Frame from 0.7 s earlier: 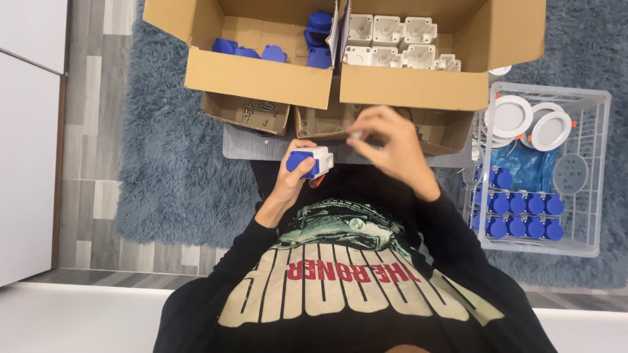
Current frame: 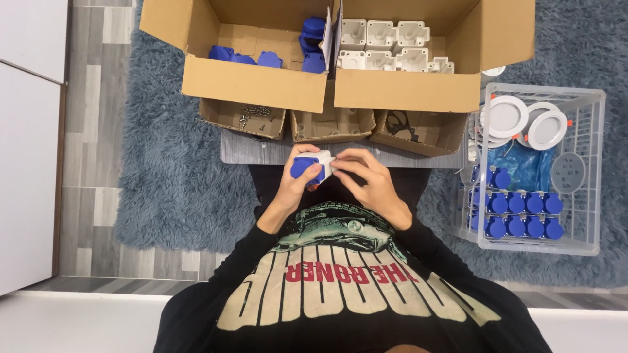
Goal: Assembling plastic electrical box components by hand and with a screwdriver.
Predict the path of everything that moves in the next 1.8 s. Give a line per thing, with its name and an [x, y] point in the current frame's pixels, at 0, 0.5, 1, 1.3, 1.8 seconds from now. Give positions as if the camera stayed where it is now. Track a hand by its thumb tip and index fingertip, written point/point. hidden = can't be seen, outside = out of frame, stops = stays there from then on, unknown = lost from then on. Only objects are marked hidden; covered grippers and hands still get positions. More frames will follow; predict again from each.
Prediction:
blue and white electrical socket box: [311, 167] [320, 171] [334, 182] [315, 170] [320, 164]
left hand: [319, 164]/[316, 151] [337, 179]/[320, 157] [350, 197]/[340, 169] [334, 183]/[321, 157] [332, 178]/[319, 149]
right hand: [336, 172]/[332, 165] [338, 167]/[337, 161] [348, 161]/[342, 176] [333, 184]/[332, 182] [327, 189]/[331, 185]

